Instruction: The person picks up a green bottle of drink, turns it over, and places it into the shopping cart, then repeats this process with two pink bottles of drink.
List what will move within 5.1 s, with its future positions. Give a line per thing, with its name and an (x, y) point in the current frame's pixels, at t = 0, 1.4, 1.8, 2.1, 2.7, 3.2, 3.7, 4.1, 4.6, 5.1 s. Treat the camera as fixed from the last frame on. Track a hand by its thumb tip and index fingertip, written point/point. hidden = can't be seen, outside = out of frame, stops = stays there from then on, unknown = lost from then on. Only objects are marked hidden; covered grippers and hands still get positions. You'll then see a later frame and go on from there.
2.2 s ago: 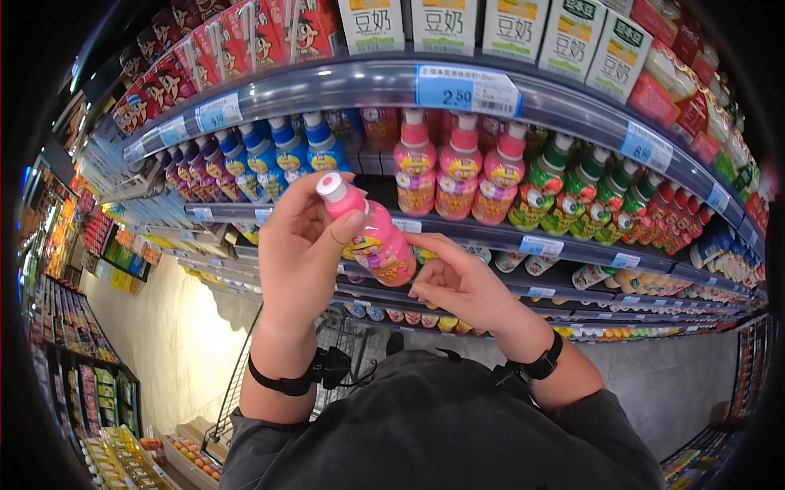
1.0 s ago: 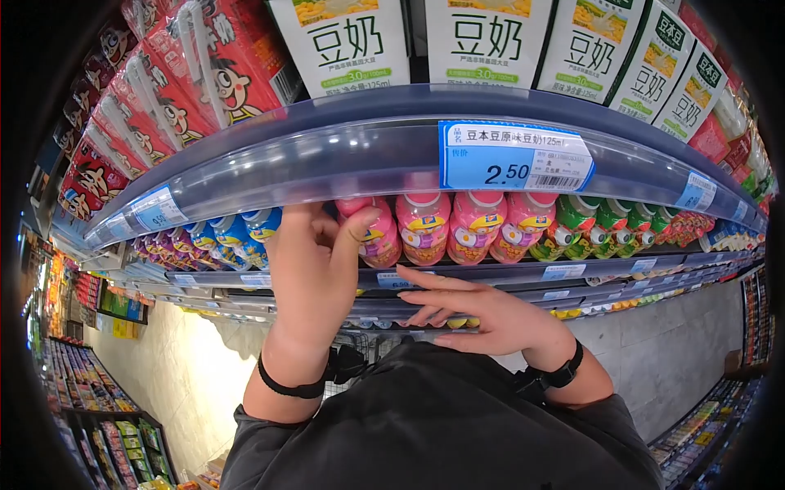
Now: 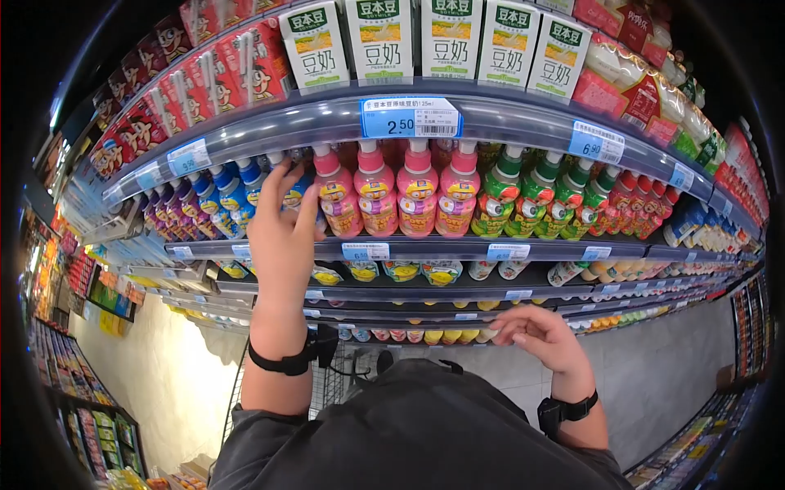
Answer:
wire shopping cart: (325, 380) (293, 407) (294, 413) (293, 422) (318, 426) (341, 437) (351, 440) (362, 433) (381, 440) (402, 438)
left hand: (314, 190)/(286, 163) (332, 453)/(320, 443) (335, 456)/(320, 440) (334, 457)/(325, 439) (343, 455)/(335, 434) (368, 456)/(357, 438) (402, 459)/(389, 441) (417, 462)/(408, 442) (434, 471)/(428, 448) (453, 469)/(446, 445)
right hand: (514, 339)/(501, 318) (493, 439)/(483, 431) outside/(499, 489) outside outside (621, 485)/(618, 480) (605, 469)/(598, 465) (588, 461)/(581, 457) (597, 426)/(587, 425) (628, 389)/(619, 389)

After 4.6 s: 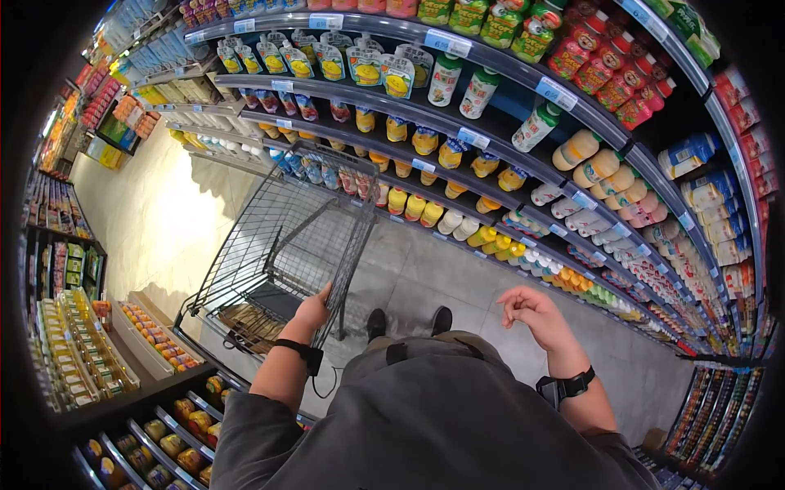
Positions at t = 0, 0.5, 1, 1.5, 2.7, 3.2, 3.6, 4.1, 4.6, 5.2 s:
wire shopping cart: (288, 251) (302, 256) (310, 258) (317, 256) (298, 295) stops
pink drink bottle with red cap: (575, 47) (575, 47) (575, 47) (575, 47) (582, 45) (585, 46) (611, 73) (610, 232) (578, 289) (345, 365)
left hand: (324, 311)/(329, 282) (345, 319)/(350, 288) (351, 318)/(357, 289) (367, 302)/(360, 286) (597, 49)/(591, 21) (593, 47)/(596, 26) (620, 76)/(639, 60) (642, 243)/(649, 208) (596, 297)/(598, 262) (314, 390)/(298, 379)
right hand: (513, 316)/(499, 302) (568, 296)/(558, 286) (601, 297)/(594, 287) (612, 273)/(608, 265) (620, 81)/(613, 39) (626, 92)/(613, 51) (643, 139)/(637, 86) (612, 266)/(605, 219) (583, 327)/(573, 290) (389, 353)/(371, 339)

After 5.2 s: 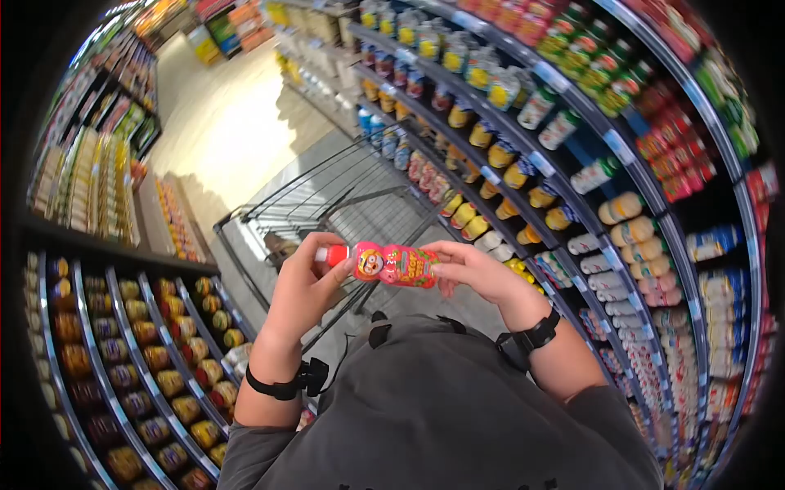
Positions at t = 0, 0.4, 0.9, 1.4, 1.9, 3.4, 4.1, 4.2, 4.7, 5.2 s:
pink drink bottle with red cap: (385, 263) (309, 285) (327, 270) (356, 264) (372, 264) stops
left hand: (352, 263)/(342, 248) (272, 299)/(276, 290) (309, 283)/(303, 287) (356, 260)/(345, 269) (376, 273)/(370, 278) (348, 238)/(342, 239) (271, 265)/(274, 262) (281, 260)/(285, 257) (341, 227)/(345, 225) (506, 235)/(506, 232)
right hand: (432, 268)/(417, 256) (334, 262)/(330, 267) (343, 248)/(339, 254) (359, 261)/(359, 267) (370, 274)/(370, 280) (379, 235)/(377, 240) (457, 262)/(457, 265) (466, 276)/(466, 278) (522, 313)/(521, 315) (580, 368)/(579, 370)

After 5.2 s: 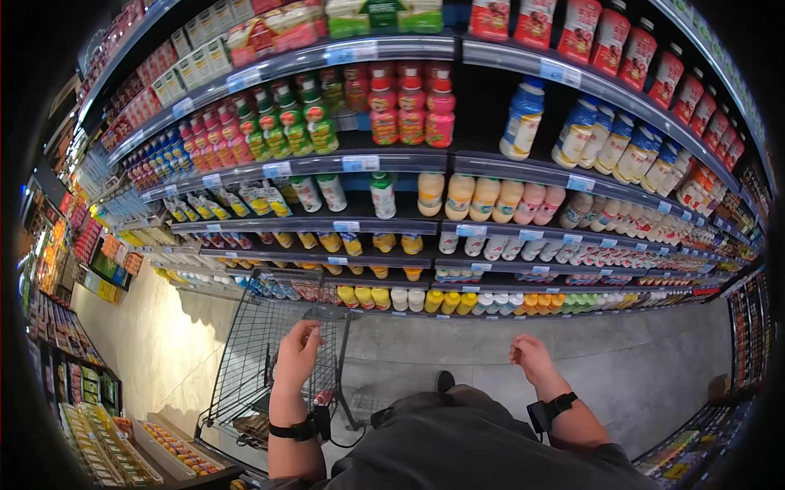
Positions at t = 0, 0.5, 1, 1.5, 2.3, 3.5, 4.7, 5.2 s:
pink drink bottle with red cap: (383, 109) (383, 109) (383, 109) (383, 109) (379, 114) (398, 287) (248, 469) (245, 466)
left hand: (316, 332)/(318, 327) (371, 307)/(368, 302) (356, 255)/(355, 247) (369, 132)/(360, 106) (387, 127)/(375, 111) (418, 290)/(386, 258) outside/(221, 484) (222, 488)/(221, 482)
right hand: (514, 341)/(514, 344) (539, 309)/(540, 307) (490, 254)/(483, 245) (434, 166)/(411, 132) (412, 137)/(388, 102) (421, 315)/(391, 292) (257, 458)/(252, 449) (246, 447)/(251, 448)

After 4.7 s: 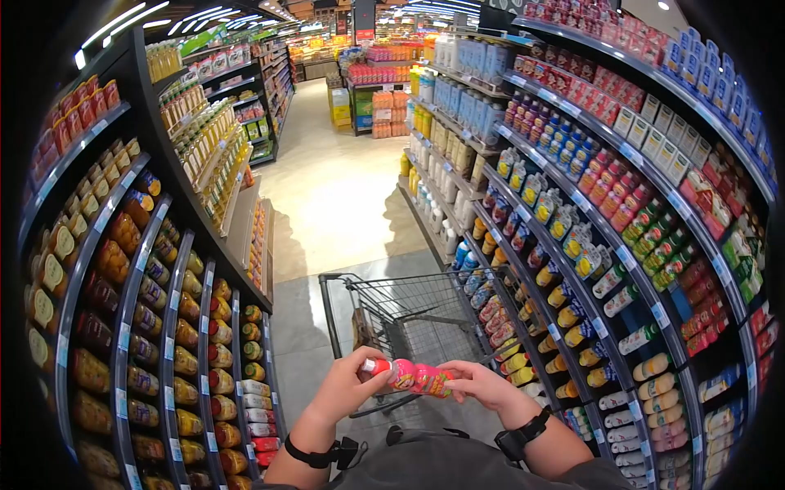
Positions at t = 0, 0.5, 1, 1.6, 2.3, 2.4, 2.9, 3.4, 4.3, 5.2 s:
pink drink bottle with red cap: (415, 377) (397, 367) (413, 325) (445, 334) (423, 360) (422, 363) stops
left hand: (391, 374)/(383, 360) (366, 358)/(365, 352) (387, 318)/(385, 313) (442, 332)/(429, 337) (425, 362)/(415, 367) (424, 364)/(415, 369) (419, 377)/(411, 379) (426, 363)/(417, 369) (331, 343)/(330, 336) (411, 349)/(412, 343)
right hand: (444, 384)/(434, 370) (428, 363)/(418, 364) (445, 315)/(435, 318) (459, 323)/(450, 326) (425, 359)/(420, 362) (423, 364)/(419, 367) (422, 372)/(418, 376) (441, 362)/(435, 366) (468, 353)/(461, 350) (530, 398)/(525, 395)

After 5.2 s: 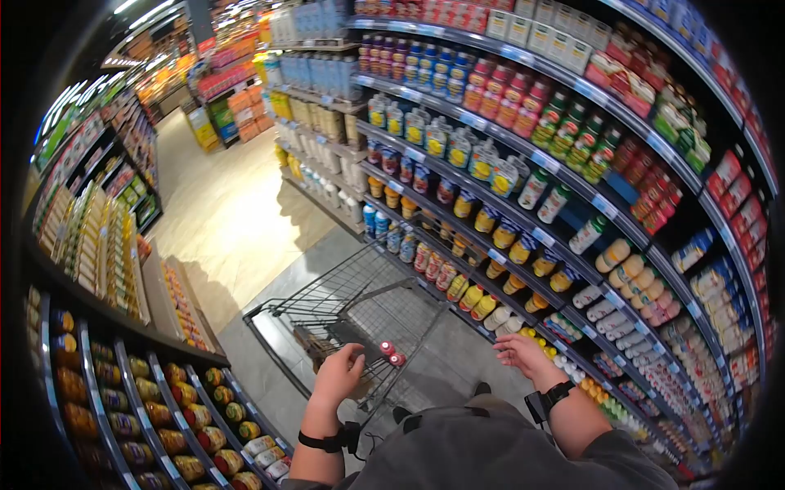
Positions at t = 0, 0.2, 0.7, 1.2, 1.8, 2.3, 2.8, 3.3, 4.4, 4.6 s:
pink drink bottle with red cap: (650, 203) (650, 203) (650, 203) (650, 203) (650, 203) (650, 203) (646, 203) (648, 203) (651, 312) (645, 308)
left hand: (362, 358)/(360, 349) (405, 343)/(402, 332) (536, 321)/(533, 311) (602, 323)/(601, 315) (617, 274)/(621, 261) (644, 202)/(649, 187) (651, 204)/(649, 195) (647, 210)/(651, 191) (667, 321)/(669, 281) (666, 316)/(662, 279)
right hand: (506, 342)/(499, 340) (534, 350)/(526, 348) (605, 371)/(599, 366) (644, 373)/(640, 368) (652, 324)/(647, 313) (667, 255)/(665, 232) (663, 223)/(665, 196) (666, 232)/(665, 204) (650, 338)/(645, 316) (645, 342)/(640, 318)

